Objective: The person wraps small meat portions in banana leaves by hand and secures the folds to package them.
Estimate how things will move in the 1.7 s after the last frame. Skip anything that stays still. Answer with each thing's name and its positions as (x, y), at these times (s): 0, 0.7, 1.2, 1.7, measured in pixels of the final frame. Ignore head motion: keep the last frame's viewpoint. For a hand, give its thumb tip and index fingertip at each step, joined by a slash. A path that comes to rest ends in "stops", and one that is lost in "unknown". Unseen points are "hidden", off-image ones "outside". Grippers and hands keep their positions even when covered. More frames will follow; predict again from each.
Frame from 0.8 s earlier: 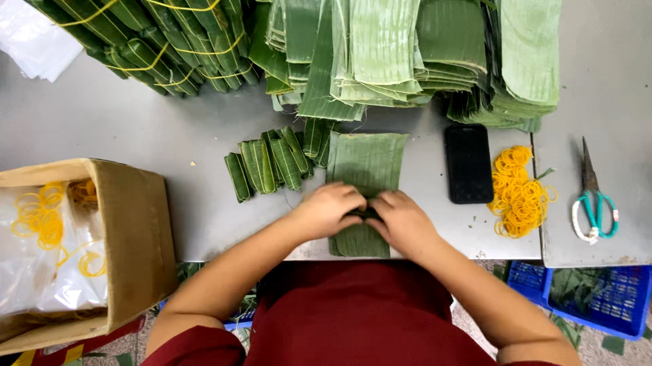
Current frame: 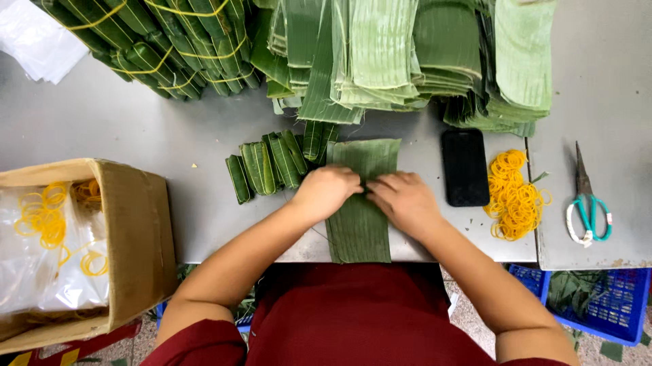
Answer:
banana leaf wrap: (365, 186) (370, 150) (360, 204) (365, 218)
left hand: (360, 193)/(353, 188) (357, 159)/(366, 138) (369, 228)/(372, 205) (354, 250)/(368, 207)
right hand: (370, 199)/(370, 184) (371, 166)/(371, 147) (368, 210)/(363, 183) (395, 196)/(394, 191)

